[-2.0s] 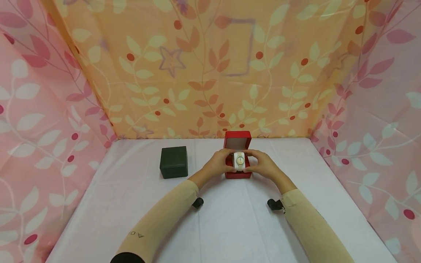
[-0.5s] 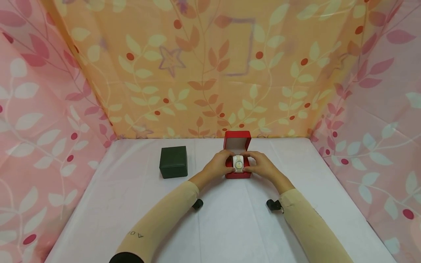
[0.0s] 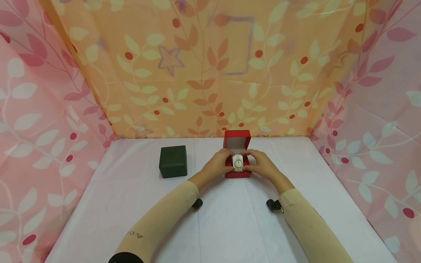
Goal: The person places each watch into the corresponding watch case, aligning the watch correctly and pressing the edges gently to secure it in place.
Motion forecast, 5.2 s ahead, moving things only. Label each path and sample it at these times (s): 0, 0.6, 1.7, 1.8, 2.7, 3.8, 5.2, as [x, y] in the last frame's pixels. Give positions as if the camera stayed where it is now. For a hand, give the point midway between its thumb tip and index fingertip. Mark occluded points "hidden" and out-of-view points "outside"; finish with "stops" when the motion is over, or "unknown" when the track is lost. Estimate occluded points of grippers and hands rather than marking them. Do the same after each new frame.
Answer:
left hand: [234, 163] [234, 164] [234, 163] [234, 163] [234, 164] [232, 162] [221, 142]
right hand: [241, 162] [241, 163] [241, 162] [241, 162] [241, 161] [242, 161] [253, 145]

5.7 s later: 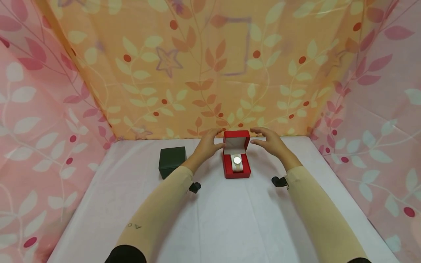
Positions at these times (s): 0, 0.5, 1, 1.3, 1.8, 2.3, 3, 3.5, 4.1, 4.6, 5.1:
left hand: [224, 137] [225, 136] [226, 136] [226, 137] [227, 140] [227, 143] [228, 145] [229, 147] stops
right hand: [250, 136] [248, 134] [247, 135] [247, 137] [248, 139] [248, 143] [249, 146] [249, 146] [248, 148] stops

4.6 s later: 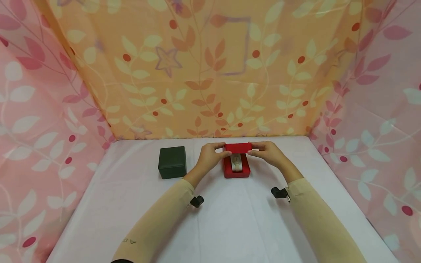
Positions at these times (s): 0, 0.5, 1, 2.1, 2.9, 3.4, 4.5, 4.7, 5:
left hand: [228, 148] [228, 149] [228, 151] [228, 155] stops
right hand: [248, 148] [248, 150] [248, 152] [248, 155] [247, 155] [247, 155] stops

